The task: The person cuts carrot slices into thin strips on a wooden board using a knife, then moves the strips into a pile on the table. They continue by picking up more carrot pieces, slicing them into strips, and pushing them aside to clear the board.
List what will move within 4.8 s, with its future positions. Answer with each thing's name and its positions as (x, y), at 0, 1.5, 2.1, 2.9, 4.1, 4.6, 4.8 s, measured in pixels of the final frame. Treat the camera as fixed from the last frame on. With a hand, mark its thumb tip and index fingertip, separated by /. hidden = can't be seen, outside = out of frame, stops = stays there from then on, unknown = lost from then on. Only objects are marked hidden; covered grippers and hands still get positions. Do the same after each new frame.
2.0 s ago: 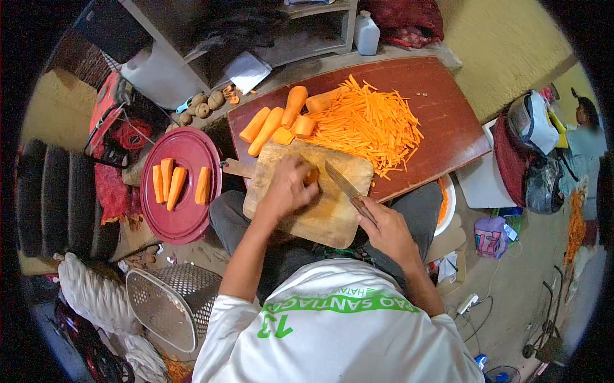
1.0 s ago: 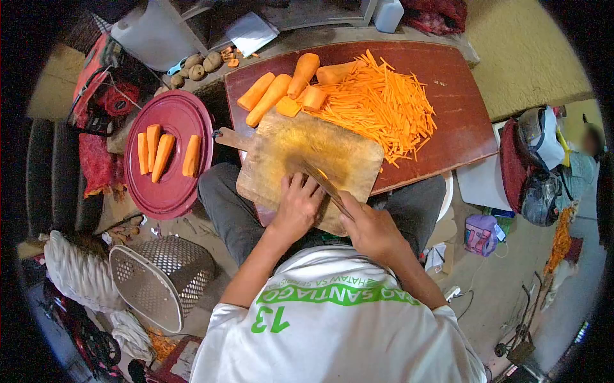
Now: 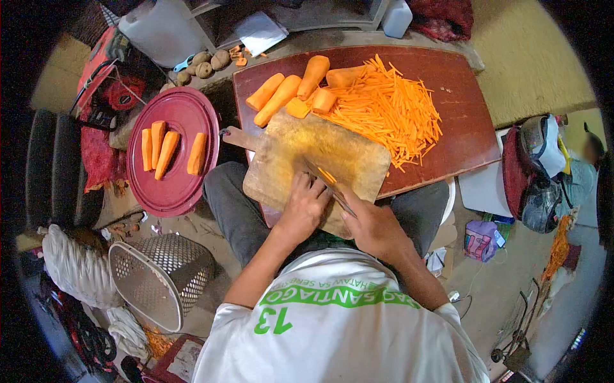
kitchen knife: (329, 187) (336, 202) (327, 194) (337, 208) (327, 201) (332, 185) (339, 203)
left hand: (326, 202)/(330, 190) (322, 204)/(326, 188) (321, 205)/(324, 190) (319, 209)/(322, 192) (318, 205)/(319, 194) (316, 199)/(316, 192) (312, 196)/(308, 194)
right hand: (347, 214)/(346, 194) (350, 234)/(349, 209) (341, 221)/(340, 198) (348, 236)/(348, 210) (340, 227)/(338, 205) (349, 213)/(348, 192) (350, 224)/(348, 203)

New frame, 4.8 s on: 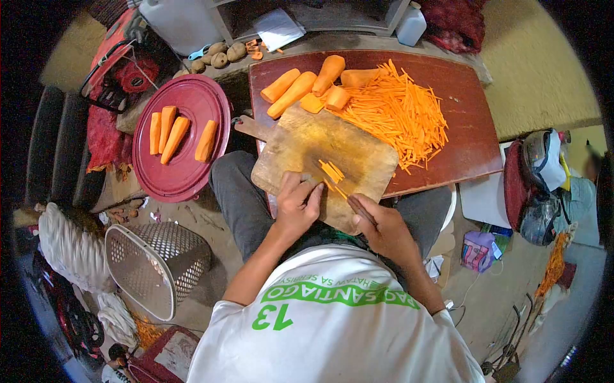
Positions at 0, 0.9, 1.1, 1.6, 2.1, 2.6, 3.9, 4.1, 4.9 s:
kitchen knife: (347, 197) (335, 202) (331, 207) (386, 131) (349, 153) (406, 129) (380, 151) (378, 152) (363, 190)
carrot slice cut into strips: (332, 174) (332, 174) (332, 174) (368, 119) hidden hidden hidden hidden hidden
flat carrot slices: (312, 103) (312, 103) (312, 103) (312, 103) (312, 103) (312, 103) (314, 103) (317, 123) (341, 176)
left hand: (321, 189)/(317, 186) (330, 167)/(333, 146) (308, 158)/(301, 147) (300, 187)/(294, 176) (304, 184)/(297, 172) (305, 178)/(299, 170) (316, 115)/(311, 105) (315, 136)/(310, 123) (342, 191)/(340, 179)
right hand: (357, 218)/(356, 198) (351, 231)/(348, 207) (350, 235)/(346, 210) (402, 153)/(401, 139) (369, 171)/(360, 158) (419, 163)/(415, 148) (386, 175)/(386, 161) (385, 176)/(385, 161) (373, 212)/(369, 196)

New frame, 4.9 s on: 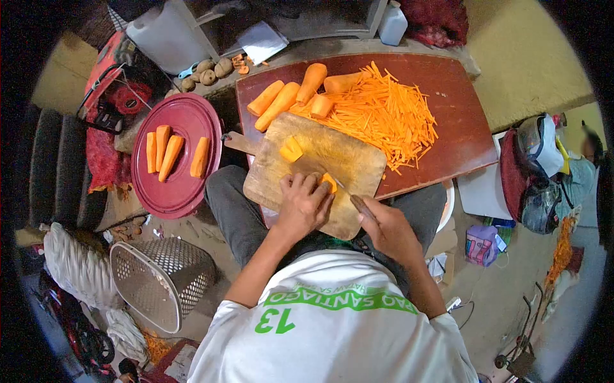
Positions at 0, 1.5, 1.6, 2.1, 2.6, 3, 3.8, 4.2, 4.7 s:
kitchen knife: (349, 194) (347, 203) (338, 195) (336, 194) (329, 185) (333, 194) (344, 213) (341, 207) (342, 204)
left hand: (331, 197)/(328, 186) (325, 201)/(329, 188) (325, 201)/(329, 188) (324, 201)/(326, 189) (323, 202)/(326, 188) (321, 203)/(323, 188) (318, 206)/(321, 188) stops
right hand: (361, 216)/(357, 200) (359, 230)/(358, 217) (351, 220)/(351, 206) (347, 217)/(348, 205) (343, 212)/(344, 197) (343, 217)/(343, 201) (355, 234)/(355, 219) (351, 229)/(352, 214) (352, 227)/(352, 214)

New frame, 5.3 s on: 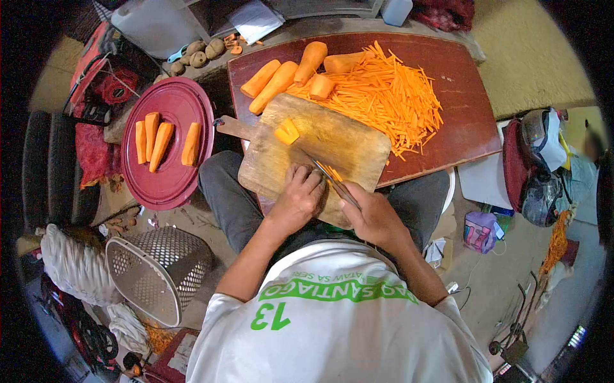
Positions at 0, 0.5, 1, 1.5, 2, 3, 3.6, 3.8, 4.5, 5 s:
kitchen knife: (333, 182) (329, 177) (331, 178) (338, 188) (392, 104) (392, 133) (351, 173) (356, 174) (359, 200) (357, 198)
flat carrot slices: (331, 173) (331, 173) (335, 175) (329, 172) (385, 92) hidden hidden hidden hidden hidden
small carrot slices: (287, 131) (287, 131) (287, 131) (287, 131) (287, 131) hidden (292, 134) (295, 140) (331, 171) (331, 171)
left hand: (319, 197)/(322, 183) (319, 197)/(322, 184) (318, 197)/(322, 181) (312, 191)/(309, 189) (318, 189)/(315, 183) (352, 94)/(358, 87) (297, 142)/(292, 128) (302, 146)/(295, 130) (329, 200)/(337, 183) (328, 196)/(336, 178)
right hand: (342, 203)/(343, 191) (340, 200)/(339, 187) (348, 204)/(344, 187) (361, 210)/(359, 193) (405, 129)/(405, 116) (401, 166)/(405, 149) (366, 206)/(369, 183) (369, 206)/(371, 184) (372, 234)/(371, 211) (369, 227)/(366, 204)

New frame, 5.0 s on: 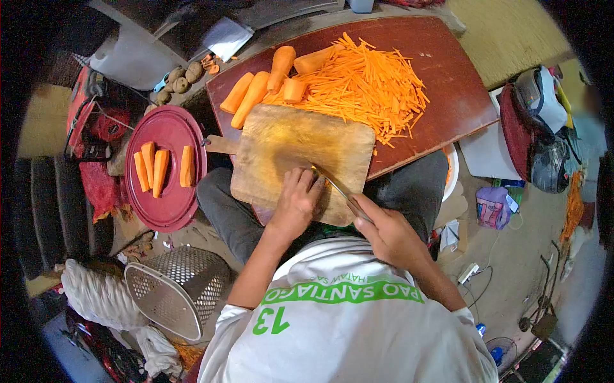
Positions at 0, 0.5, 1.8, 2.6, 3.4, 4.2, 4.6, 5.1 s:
kitchen knife: (342, 194) (341, 195) (321, 182) (308, 172) (329, 197) (319, 189) stops
left hand: (316, 196)/(321, 177) (317, 199)/(322, 181) (315, 198)/(319, 181) (311, 200)/(317, 185) (310, 202)/(313, 188) stops
right hand: (357, 222)/(353, 199) (355, 224)/(351, 200) (336, 209)/(333, 182) (324, 197)/(320, 173) (340, 221)/(339, 199) (333, 212)/(331, 191) (330, 212)/(325, 186) (331, 214)/(328, 195)

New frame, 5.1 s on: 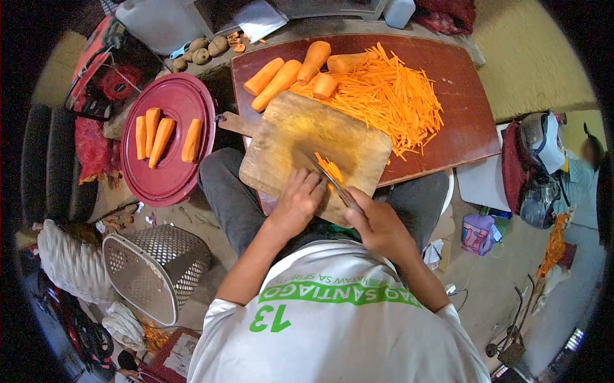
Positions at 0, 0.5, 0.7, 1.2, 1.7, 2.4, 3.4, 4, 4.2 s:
kitchen knife: (336, 187) (336, 189) (333, 188) (329, 183) (328, 185) (340, 187) (404, 111) (414, 128) (391, 139)
small carrot slices: (330, 169) (330, 169) (329, 169) (328, 168) (329, 170) (328, 172) (397, 96) hidden hidden
left hand: (322, 197)/(324, 183) (321, 199)/(324, 183) (320, 199)/(322, 183) (317, 199)/(321, 182) (317, 202)/(320, 189) (312, 197)/(319, 180) (307, 182)/(307, 175) (384, 93)/(389, 82) (339, 90)/(348, 76)
right hand: (347, 213)/(345, 195) (353, 217)/(350, 197) (344, 212)/(344, 198) (339, 204)/(336, 184) (340, 209)/(337, 190) (351, 211)/(349, 191) (419, 141)/(418, 118) (416, 162)/(415, 138) (405, 177)/(409, 151)

